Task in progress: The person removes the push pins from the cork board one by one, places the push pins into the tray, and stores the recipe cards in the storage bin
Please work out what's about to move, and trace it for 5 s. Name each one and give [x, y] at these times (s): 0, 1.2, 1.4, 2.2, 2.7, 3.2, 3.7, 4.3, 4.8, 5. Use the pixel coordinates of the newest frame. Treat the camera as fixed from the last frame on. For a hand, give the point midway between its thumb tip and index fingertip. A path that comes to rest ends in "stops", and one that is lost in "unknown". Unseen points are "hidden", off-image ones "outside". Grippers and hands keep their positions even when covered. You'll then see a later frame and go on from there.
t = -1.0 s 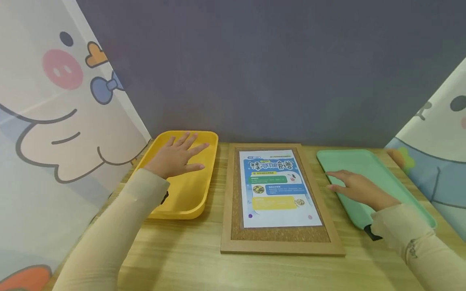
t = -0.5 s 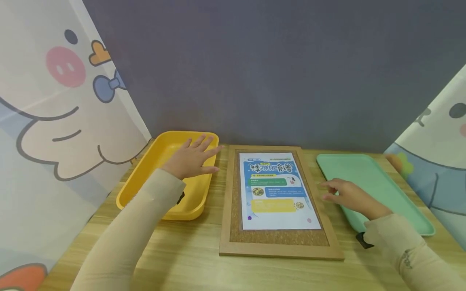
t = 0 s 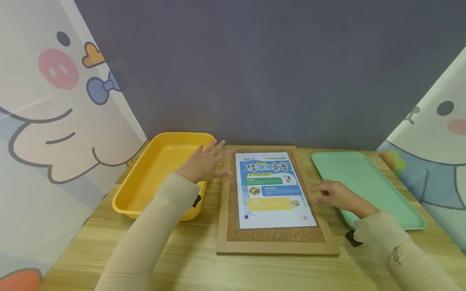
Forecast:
left hand: [233, 162] [252, 176] [251, 180] [247, 186] [245, 191] [246, 194] unknown
right hand: [316, 199] [308, 211] [309, 214] [309, 217] [310, 218] [309, 220] stops

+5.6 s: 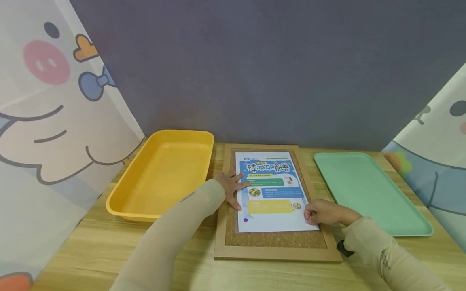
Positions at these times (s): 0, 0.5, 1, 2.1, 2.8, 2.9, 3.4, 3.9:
pink push pin: [307, 219] [306, 220] [309, 213] [315, 201] [320, 188] [322, 187] [332, 190] [342, 188]
right hand: [310, 228] [308, 228] [312, 217] [319, 205] [324, 191] [325, 190] [336, 192] [347, 191]

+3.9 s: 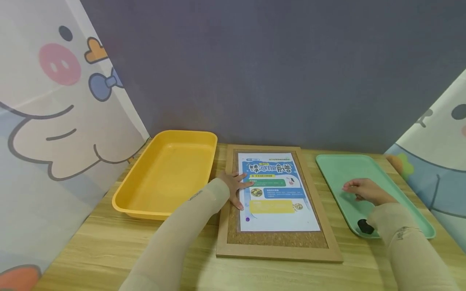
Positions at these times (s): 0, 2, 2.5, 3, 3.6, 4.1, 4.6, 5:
pink push pin: [344, 189] hidden hidden [363, 201] stops

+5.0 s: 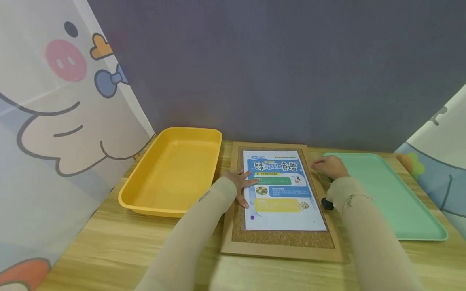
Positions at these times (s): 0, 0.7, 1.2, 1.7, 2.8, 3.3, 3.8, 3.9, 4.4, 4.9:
pale green push pin: [294, 154] [294, 154] [294, 154] [294, 154] [295, 156] [294, 157] [294, 158] [294, 158] [292, 161] [301, 165]
right hand: [316, 166] [303, 162] [301, 160] [299, 158] [298, 160] [297, 161] [298, 161] [299, 161] [297, 164] [304, 167]

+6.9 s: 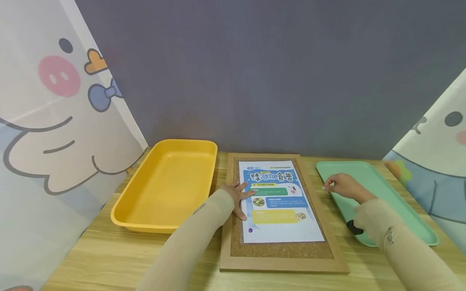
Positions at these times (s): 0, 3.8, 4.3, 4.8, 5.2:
pale green push pin: [324, 188] hidden hidden hidden [370, 212]

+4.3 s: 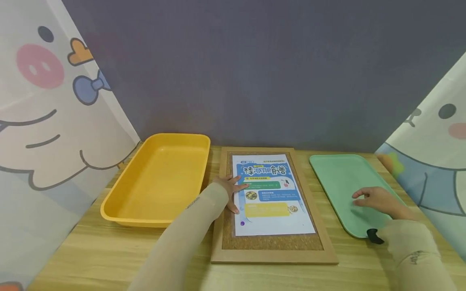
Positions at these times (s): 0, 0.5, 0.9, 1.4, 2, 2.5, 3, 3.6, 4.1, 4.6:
right hand: [357, 204] [330, 200] [304, 207] [275, 212] [263, 217] [251, 221] [246, 226] stops

